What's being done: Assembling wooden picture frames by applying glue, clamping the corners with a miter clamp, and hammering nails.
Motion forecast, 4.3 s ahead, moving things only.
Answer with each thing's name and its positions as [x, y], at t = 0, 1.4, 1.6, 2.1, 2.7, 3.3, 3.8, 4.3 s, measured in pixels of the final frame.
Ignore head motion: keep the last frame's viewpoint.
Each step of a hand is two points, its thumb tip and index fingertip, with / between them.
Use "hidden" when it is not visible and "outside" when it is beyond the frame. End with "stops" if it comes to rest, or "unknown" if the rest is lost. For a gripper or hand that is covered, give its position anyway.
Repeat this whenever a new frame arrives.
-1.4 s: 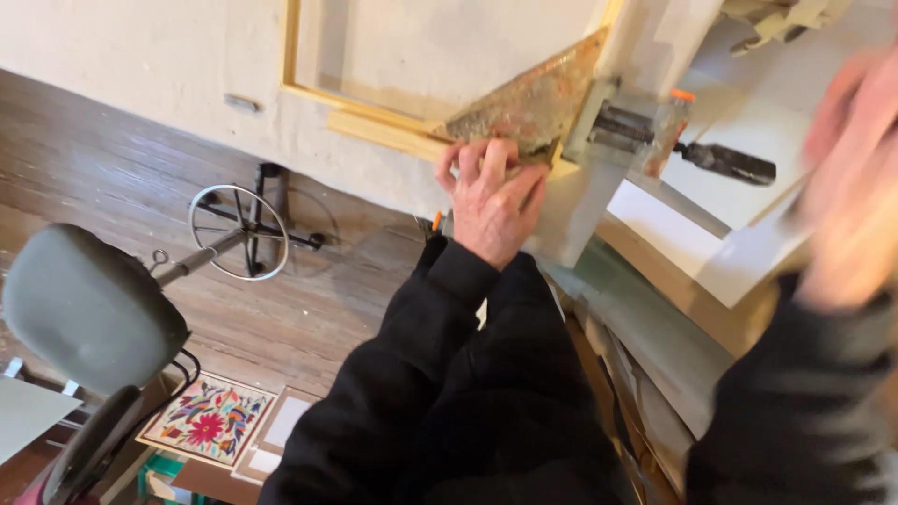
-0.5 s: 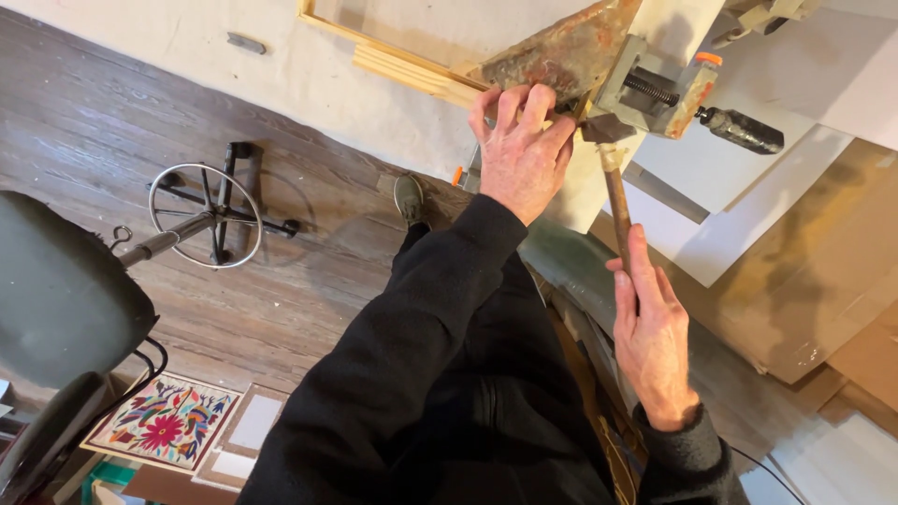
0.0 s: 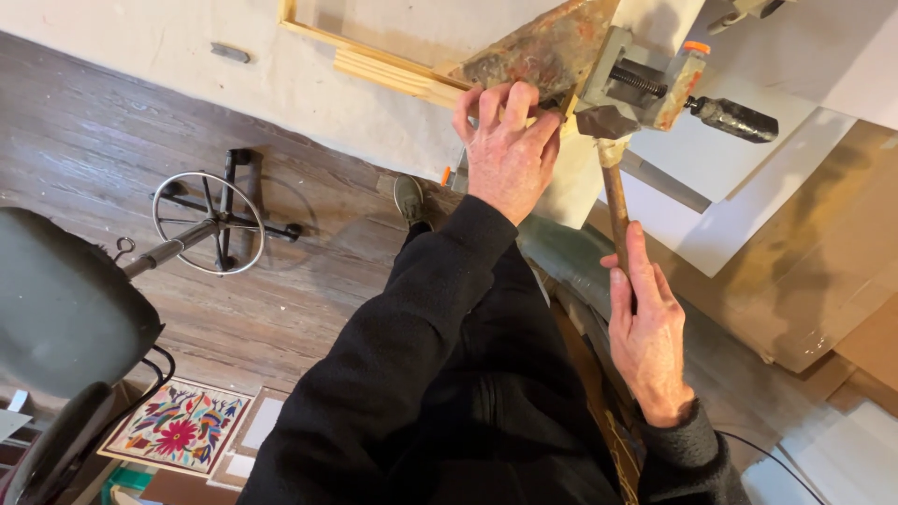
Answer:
wooden-handled hammer: [616, 196] [734, 303] [758, 390] [646, 274] [617, 226] [680, 223] [590, 199] [700, 185]
left hand: [556, 134]/[554, 125] [556, 149]/[562, 81] [550, 129]/[577, 6] [546, 122]/[579, 2] [537, 115]/[577, 0] [540, 108]/[575, 4] [537, 112]/outside [538, 121]/[574, 2]
right hand: [617, 275]/[637, 222] [660, 329]/[659, 309] [661, 347]/[662, 325] [612, 310]/[610, 301] [604, 272]/[608, 279] [625, 285]/[622, 279] [609, 265]/[610, 272] [657, 268]/[650, 264]

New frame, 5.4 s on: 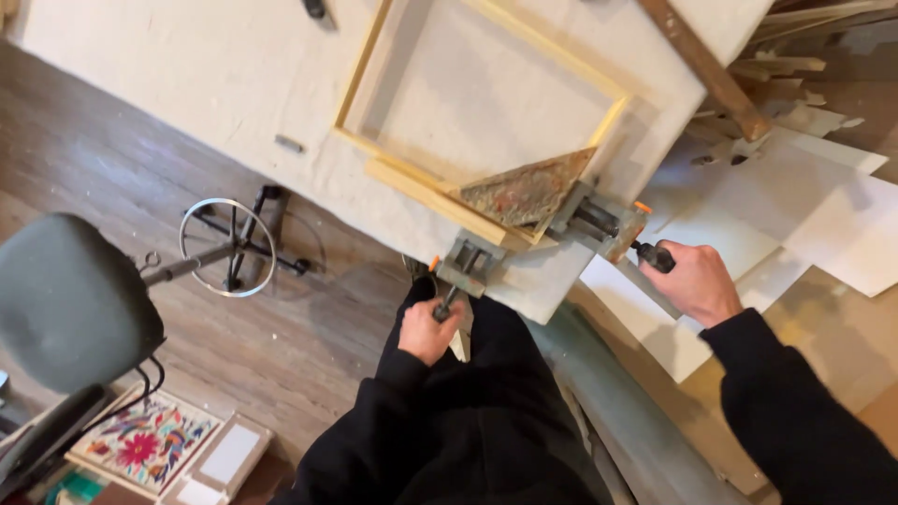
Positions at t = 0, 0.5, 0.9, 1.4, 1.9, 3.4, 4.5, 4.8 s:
light wooden picture frame: [480, 107] [480, 107] [480, 107] [480, 107] [480, 107] [467, 103] [464, 37] [448, 52]
black clamp screw handle: [657, 257] [683, 268] [690, 253] [686, 247] [657, 228] stops
black clamp screw handle: [441, 311] [436, 331] [440, 334] [441, 329] [416, 307] stops
left hand: [464, 310]/[446, 321] [450, 336]/[433, 324] [432, 318]/[448, 347] [451, 336]/[442, 329] [447, 302]/[427, 279] [320, 127]/[301, 117] unknown
right hand: [644, 266]/[657, 263] [699, 244]/[678, 282] [692, 266]/[704, 257] [713, 240]/[689, 258] [695, 273]/[732, 235] [623, 88]/[635, 63] [339, 185]/[346, 190] [249, 119]/[264, 108]

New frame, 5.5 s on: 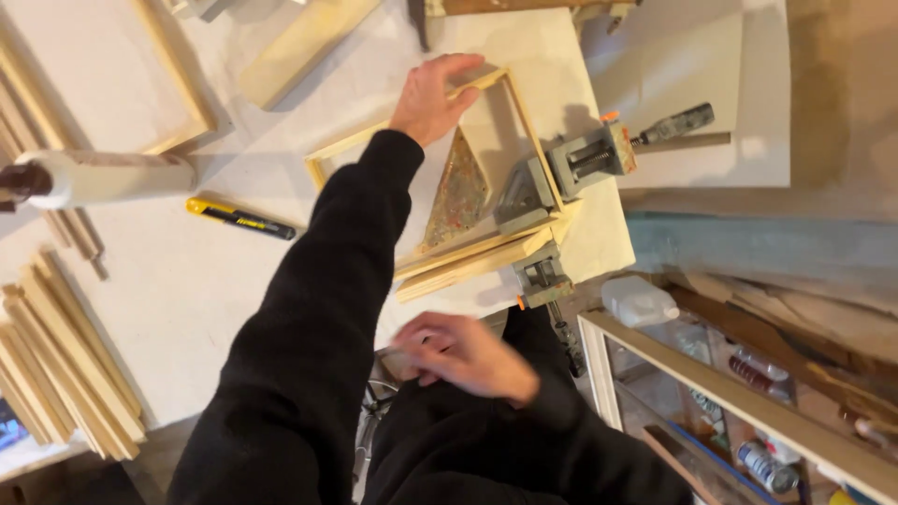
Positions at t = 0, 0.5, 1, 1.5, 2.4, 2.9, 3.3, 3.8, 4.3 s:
rusty triangular metal plate: [457, 194] [487, 176] [518, 182] [526, 180] [529, 192] [522, 193] [518, 186] [514, 174] [514, 174]
mitered wooden spacer strip: [480, 262] [480, 262] [480, 262] [480, 262] [494, 254] [492, 253] [503, 242] stops
left hand: [472, 92]/[480, 77] [477, 183]/[474, 150] [513, 175]/[514, 142] [515, 178]/[506, 151] [463, 275]/[466, 242] [477, 286]/[495, 254] [515, 269]/[534, 233] stops
right hand: [412, 355]/[396, 342] [546, 116]/[557, 93] [543, 117]/[537, 88] [553, 109]/[539, 86] [551, 221]/[498, 201] [543, 218]/[501, 186] [539, 216]/[499, 186] [604, 292]/[612, 268] [580, 342]/[563, 337]

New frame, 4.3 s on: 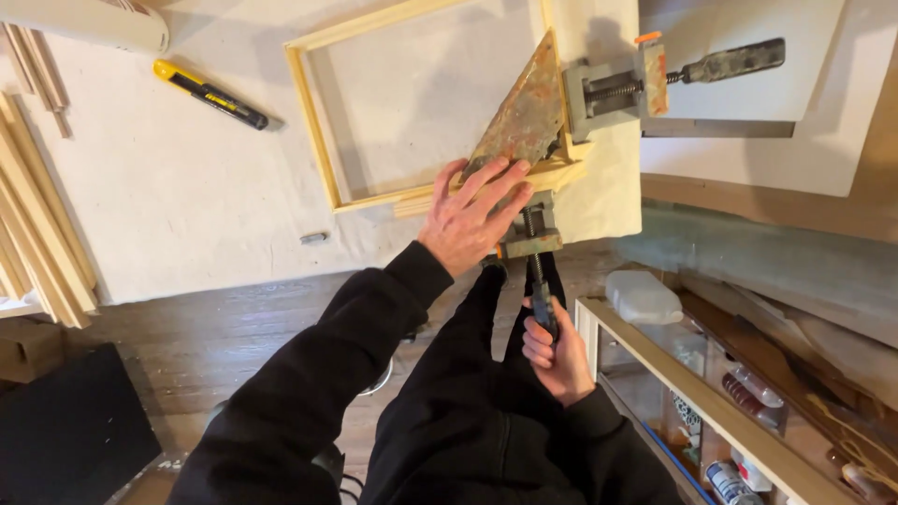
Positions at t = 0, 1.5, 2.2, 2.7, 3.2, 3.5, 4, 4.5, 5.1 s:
light wooden picture frame: [434, 93] [434, 93] [427, 102] [419, 105] stops
mitered wooden spacer strip: [488, 189] [487, 184] [493, 163] stops
black clamp screw handle: [735, 62] [735, 62] hidden hidden [710, 59] [703, 78] [703, 86] [680, 90] [673, 99]
left hand: [500, 212]/[524, 185] [531, 204]/[532, 180] [551, 199]/[560, 144] [551, 193]/[562, 144] [550, 190]/[561, 143] [550, 188]/[562, 144] [547, 188]/[557, 146] stops
right hand: [552, 315]/[537, 308] [594, 259]/[594, 256] outside outside [703, 82]/[709, 56] [693, 76]/[699, 104] [704, 64]/[701, 93] [668, 91]/[684, 74] [666, 96]/[680, 87]

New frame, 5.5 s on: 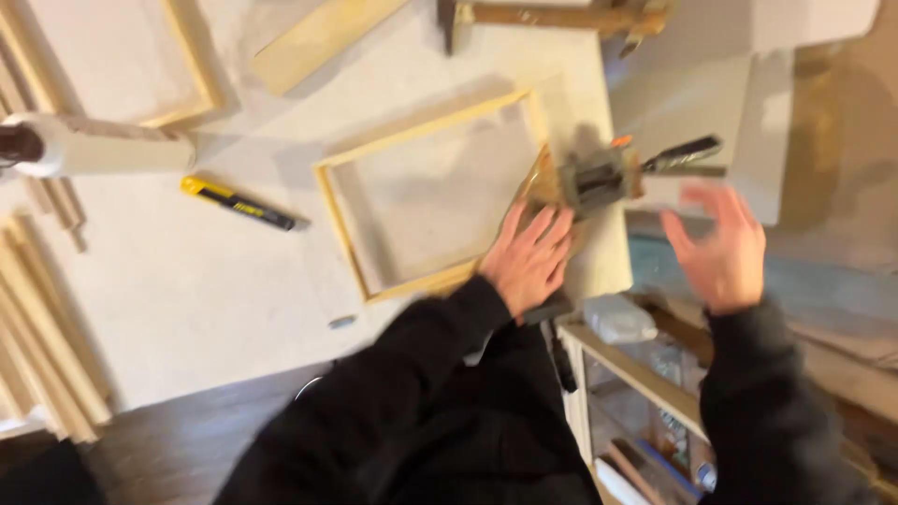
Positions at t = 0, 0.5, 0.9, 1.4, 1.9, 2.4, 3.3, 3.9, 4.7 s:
light wooden picture frame: [438, 194] [438, 194] [438, 194] [443, 195] [447, 199] [451, 203] [484, 214] [516, 233] [521, 252]
mitered wooden spacer strip: [529, 261] [529, 261] [552, 263] [533, 290] [534, 301] [530, 306] [523, 313] stops
black clamp screw handle: [563, 365] [553, 360] [566, 375] [586, 401] [586, 401] [586, 401] hidden hidden hidden
left hand: [561, 270]/[565, 234] [553, 272]/[559, 234] [538, 273]/[558, 225] [439, 285]/[451, 270] [436, 289]/[448, 273] [437, 290]/[445, 273] [437, 290]/[446, 274] [521, 307]/[559, 288] [515, 312]/[543, 277]
right hand: [659, 216]/[679, 192] [536, 354]/[556, 353] [498, 297]/[561, 258] [516, 311]/[570, 274] [518, 317]/[569, 285] [519, 323]/[567, 289] [573, 271]/[579, 274] [569, 276]/[575, 276] [559, 279]/[564, 281]

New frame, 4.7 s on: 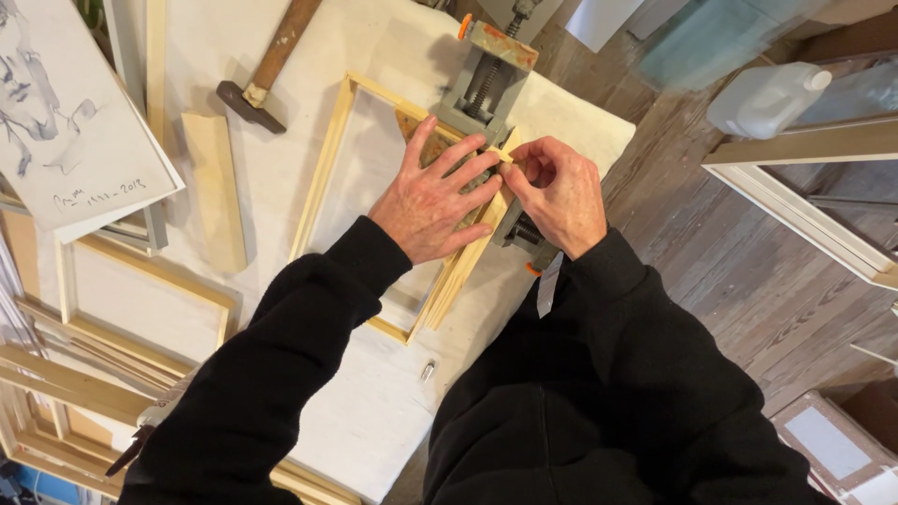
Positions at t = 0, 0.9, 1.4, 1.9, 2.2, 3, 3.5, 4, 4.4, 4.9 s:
black clamp screw handle: hidden hidden [614, 272] [606, 272] [607, 279] [582, 266] [567, 280] [561, 324] [555, 370] [545, 451]
left hand: [491, 232]/[489, 180] [488, 226]/[493, 171] [484, 225]/[493, 170] [481, 222]/[491, 168] [478, 227]/[490, 172] [481, 218]/[492, 167] [474, 162]/[473, 120] [565, 252]/[515, 208] [494, 325]/[482, 289] [475, 316]/[458, 311]
right hand: [505, 167]/[519, 161] [534, 158]/[514, 157] [623, 255]/[624, 248] [619, 258]/[599, 268] [613, 258]/[584, 288] [565, 280]/[578, 277] [574, 295]/[576, 244] [590, 218]/[465, 272] [534, 441]/[412, 396] [452, 420]/[397, 368]

